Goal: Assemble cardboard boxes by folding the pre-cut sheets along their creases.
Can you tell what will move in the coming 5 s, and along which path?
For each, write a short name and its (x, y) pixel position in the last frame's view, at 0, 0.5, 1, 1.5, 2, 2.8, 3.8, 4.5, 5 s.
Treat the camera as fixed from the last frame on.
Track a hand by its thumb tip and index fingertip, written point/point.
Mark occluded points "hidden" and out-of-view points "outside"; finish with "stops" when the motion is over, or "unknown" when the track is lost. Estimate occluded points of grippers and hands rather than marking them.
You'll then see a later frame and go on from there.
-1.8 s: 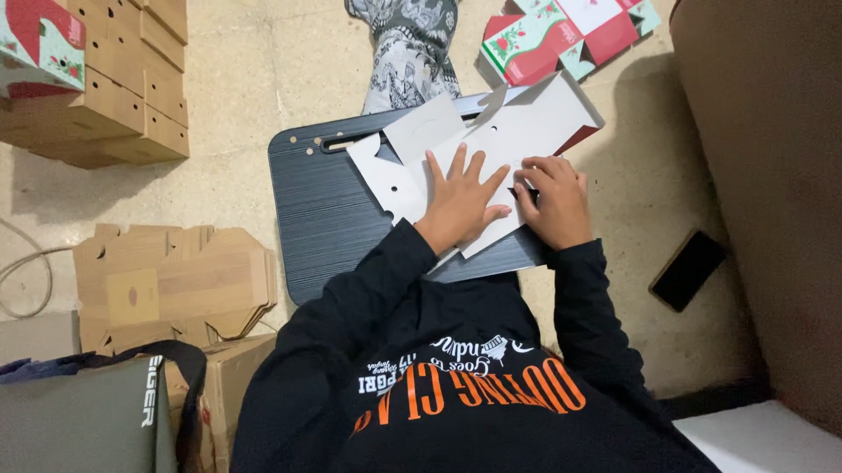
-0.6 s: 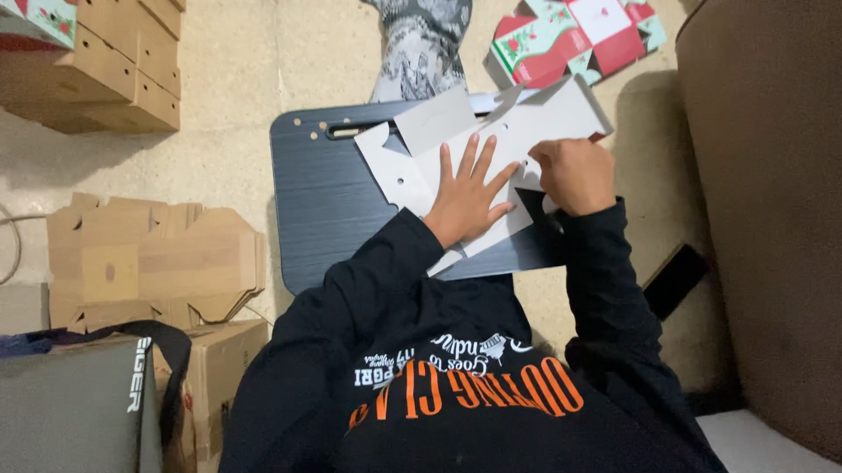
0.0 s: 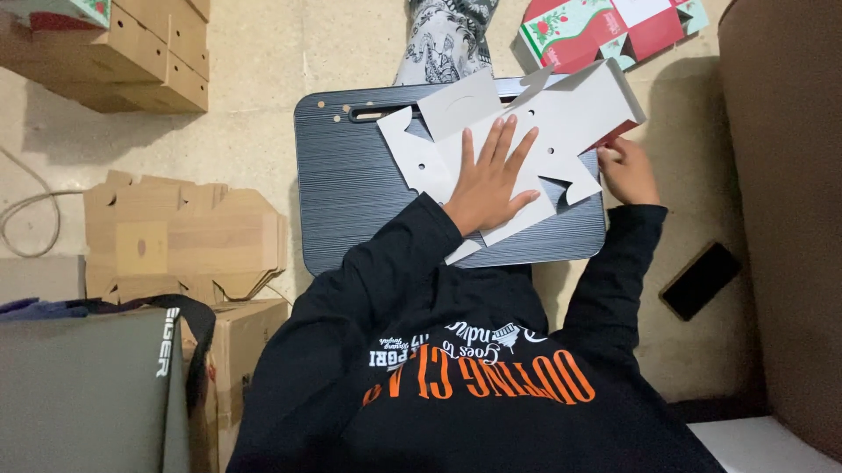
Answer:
red and green printed cardboard box with white inside: (503, 155) (520, 147) (514, 137) (490, 153) (492, 153) (497, 147) stops
left hand: (540, 192)/(536, 129) (540, 194)/(531, 138) (540, 192)/(537, 139) (533, 198)/(542, 168) (532, 197)/(544, 163) (545, 208)/(544, 179) (546, 212)/(545, 167) (543, 215)/(543, 171) (542, 216)/(544, 174)
right hand: (599, 148)/(599, 141) (558, 142)/(563, 136) (553, 154)/(548, 156) (554, 154)/(553, 158) (556, 147)/(564, 160) (556, 153)/(565, 164) (555, 158)/(561, 154) (551, 161)/(561, 164) (550, 162)/(559, 166)

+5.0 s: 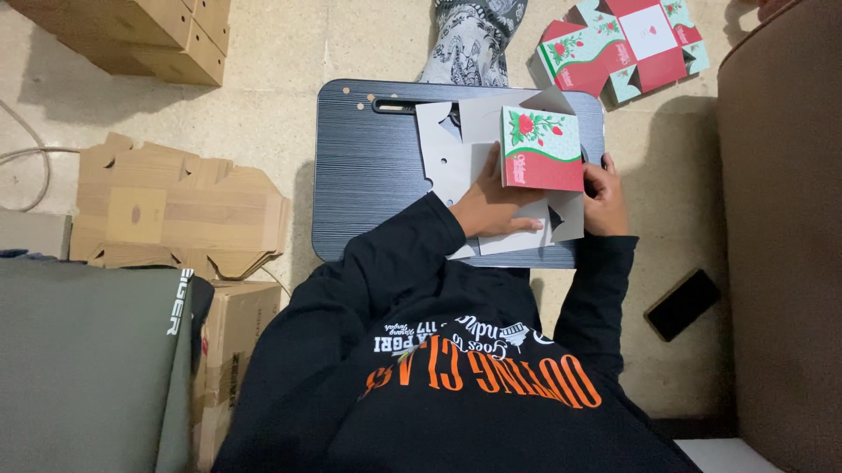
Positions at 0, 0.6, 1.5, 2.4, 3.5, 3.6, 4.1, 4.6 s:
red and green printed cardboard box with white inside: (513, 163) (514, 166) (493, 159) (486, 163) (496, 159) stops
left hand: (547, 231)/(551, 191) (547, 231)/(557, 193) (540, 209)/(530, 164) (518, 266)/(511, 210) (480, 200)/(487, 196) (483, 202)/(486, 200) (486, 211)/(489, 208) (489, 225)/(494, 210)
right hand: (558, 180)/(565, 184) (565, 180)/(561, 180) (566, 177)/(574, 178) (558, 186)/(583, 150) (590, 220)/(576, 166) (586, 216)/(584, 169) (568, 190)/(577, 179) (570, 169)/(568, 179)

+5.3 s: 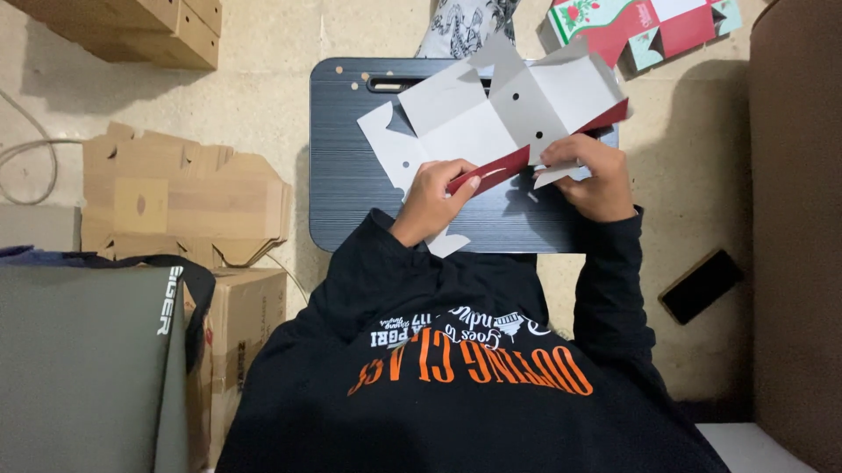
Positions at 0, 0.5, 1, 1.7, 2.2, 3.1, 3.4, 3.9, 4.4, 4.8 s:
red and green printed cardboard box with white inside: (489, 129) (494, 126) (501, 123) (501, 118) (509, 126) (528, 116) (515, 115) (510, 134) (506, 135) (515, 132)
left hand: (479, 178)/(485, 178) (482, 185)/(483, 185) (490, 188)/(484, 184) (490, 189)/(488, 183) (488, 194)/(488, 189) (389, 183)/(421, 163) (425, 176)/(419, 176) (456, 183)/(427, 168) (455, 192)/(452, 169) (462, 197)/(479, 177)
right hand: (540, 168)/(539, 160) (524, 163)/(534, 151) (521, 158)/(531, 151) (529, 162)/(517, 158) (522, 178)/(497, 175) (518, 169)/(506, 164) (501, 166)/(492, 163) (483, 189)/(477, 176) (476, 198)/(471, 191) (486, 189)/(478, 184)

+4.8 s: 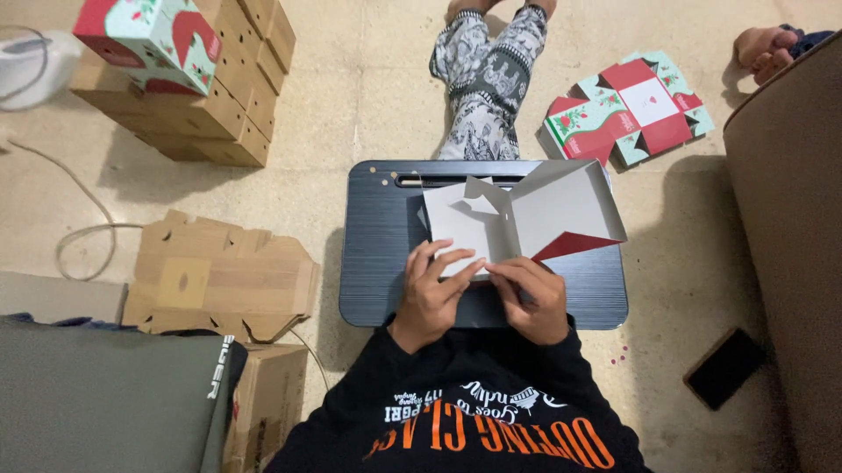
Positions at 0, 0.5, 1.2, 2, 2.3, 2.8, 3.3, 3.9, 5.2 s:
red and green printed cardboard box with white inside: (513, 226) (495, 223) (499, 216) (501, 217) (500, 218) (496, 220) (481, 215) (441, 241) (448, 225)
left hand: (470, 279)/(485, 263) (439, 277)/(442, 269) (429, 271)/(467, 262) (484, 269)/(477, 248) (468, 250)/(459, 241) (469, 282)/(460, 263) (478, 265)/(480, 260) (474, 274)/(476, 270) (458, 283)/(459, 257)
right hand: (491, 273)/(484, 269) (507, 254)/(532, 268) (479, 327)/(482, 290) (508, 282)/(524, 289) (518, 280)/(540, 273) (518, 284)/(527, 281) (516, 265)/(526, 253) (509, 274)/(511, 264) (498, 261)/(502, 257)

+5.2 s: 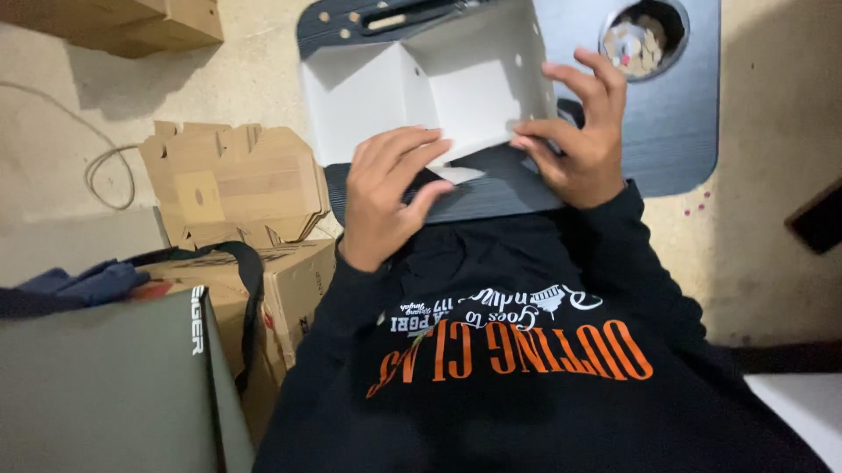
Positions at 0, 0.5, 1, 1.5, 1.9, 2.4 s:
red and green printed cardboard box with white inside: (428, 95) (442, 90) (448, 94) (444, 90) (456, 43) (427, 64)
left hand: (456, 179)/(448, 144) (454, 144)/(454, 146) (469, 151)/(472, 128) (495, 188)/(500, 152) (502, 202)/(509, 137) (448, 175)/(451, 153)
right hand: (511, 134)/(519, 124) (512, 145)/(529, 153) (501, 151)/(512, 154) (491, 160)/(501, 158) (487, 141)/(490, 145) (537, 113)/(567, 58)

